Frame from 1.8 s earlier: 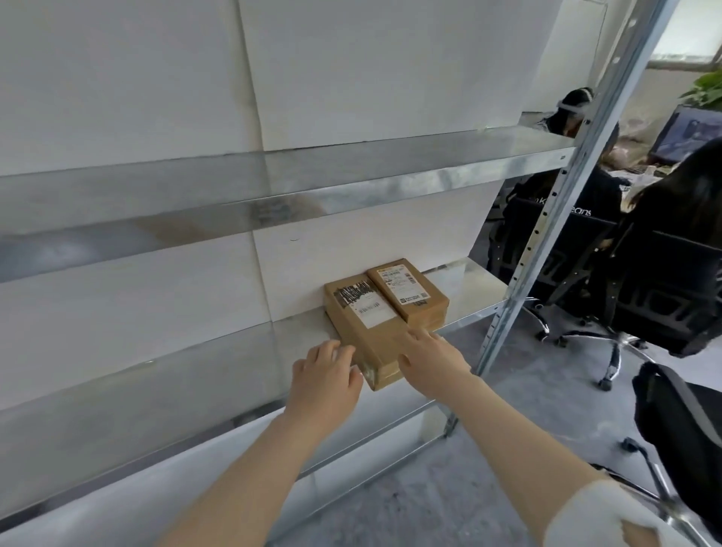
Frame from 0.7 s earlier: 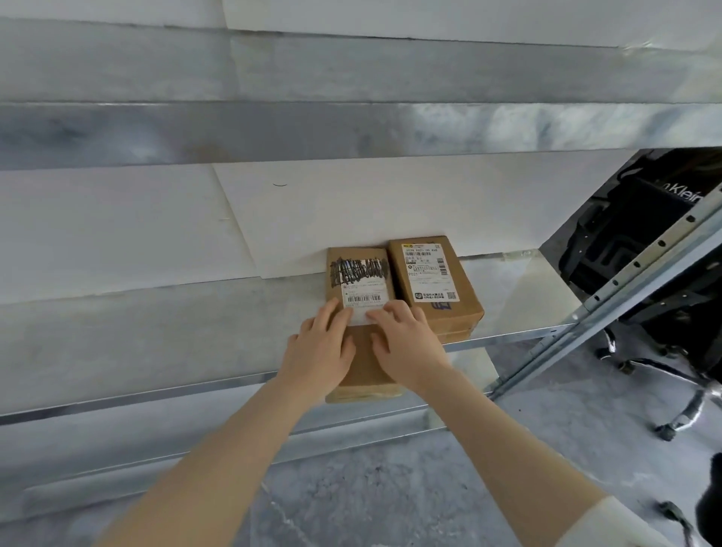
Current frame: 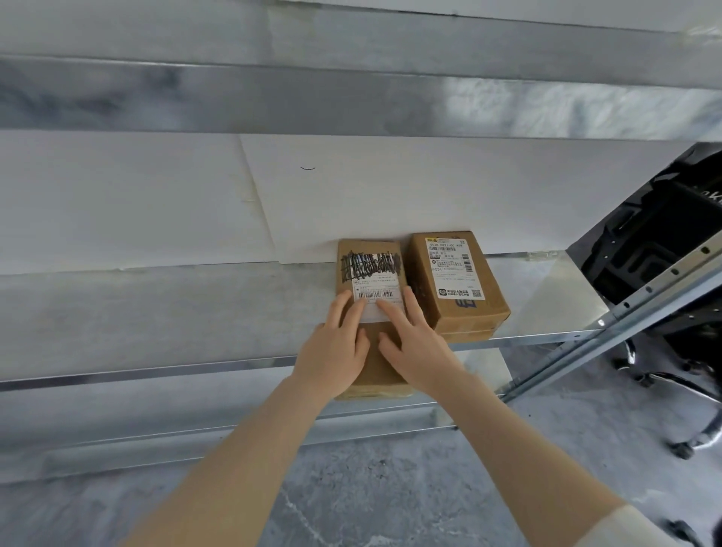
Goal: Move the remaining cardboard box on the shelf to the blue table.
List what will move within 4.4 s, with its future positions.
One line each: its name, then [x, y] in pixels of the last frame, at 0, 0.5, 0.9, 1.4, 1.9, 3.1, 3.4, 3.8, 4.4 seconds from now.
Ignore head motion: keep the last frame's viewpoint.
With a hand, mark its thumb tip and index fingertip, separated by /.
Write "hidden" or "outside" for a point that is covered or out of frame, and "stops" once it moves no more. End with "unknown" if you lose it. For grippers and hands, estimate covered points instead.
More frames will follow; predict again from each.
long cardboard box with scribbled label: [373, 316] [227, 376] outside hidden hidden hidden hidden hidden hidden
left hand: [363, 330]/[360, 299] [223, 387]/[211, 351] outside unknown
right hand: [380, 332]/[378, 297] [238, 388]/[230, 349] outside unknown

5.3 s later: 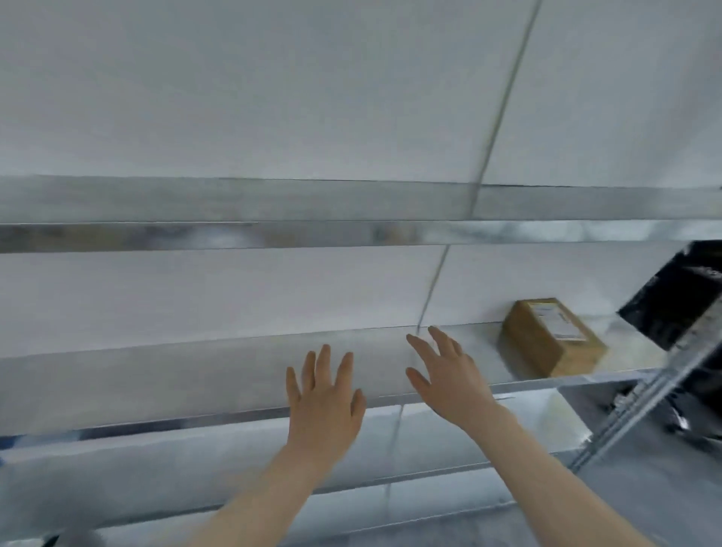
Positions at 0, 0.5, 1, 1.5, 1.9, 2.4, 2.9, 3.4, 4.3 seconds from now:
small cardboard box with white and yellow label: [553, 336] [553, 336] [553, 336] [553, 336] [549, 329] [544, 333] [439, 365] outside hidden
left hand: [357, 392]/[347, 372] [504, 344]/[495, 316] [530, 361]/[524, 332] [579, 340]/[567, 317] [570, 339]/[558, 341] [558, 331]/[548, 313] [454, 363]/[438, 345] outside unknown
right hand: [409, 364]/[411, 331] [550, 339]/[554, 314] [596, 335]/[599, 311] [607, 327]/[603, 310] [580, 324]/[570, 314] [563, 336]/[554, 317] [460, 367]/[443, 344] outside/[86, 533] unknown

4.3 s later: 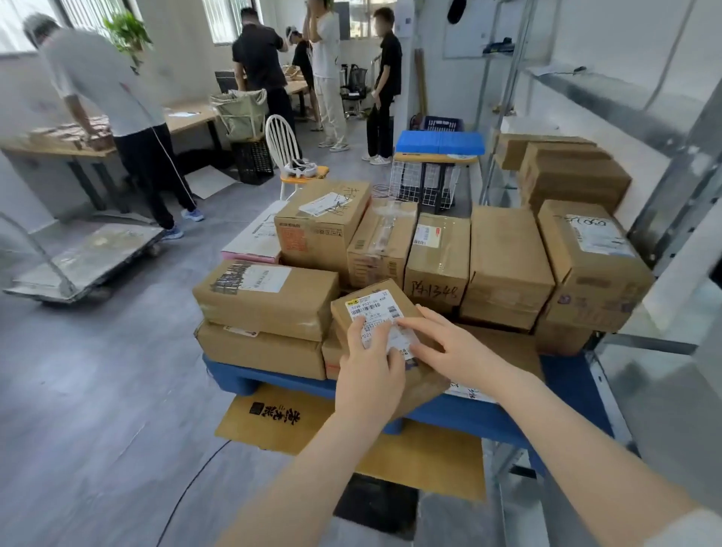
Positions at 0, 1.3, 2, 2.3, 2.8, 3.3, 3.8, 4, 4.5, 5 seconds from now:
small cardboard box with white and yellow label: [387, 344] [372, 305] [379, 300] stops
left hand: [397, 345]/[389, 317] [342, 288]/[350, 274] [298, 215]/[305, 205] [297, 221]/[302, 210] [263, 205]/[267, 199] [262, 231]/[266, 234] [251, 260]/[252, 247] [254, 261]/[253, 249] unknown
right hand: [408, 343]/[393, 317] [392, 301]/[396, 280] [322, 227]/[328, 204] [324, 236]/[326, 212] [356, 229]/[369, 213] [378, 245]/[390, 233] [345, 279]/[360, 267] [348, 281]/[360, 270] [492, 266]/[504, 256] [544, 251]/[571, 240]

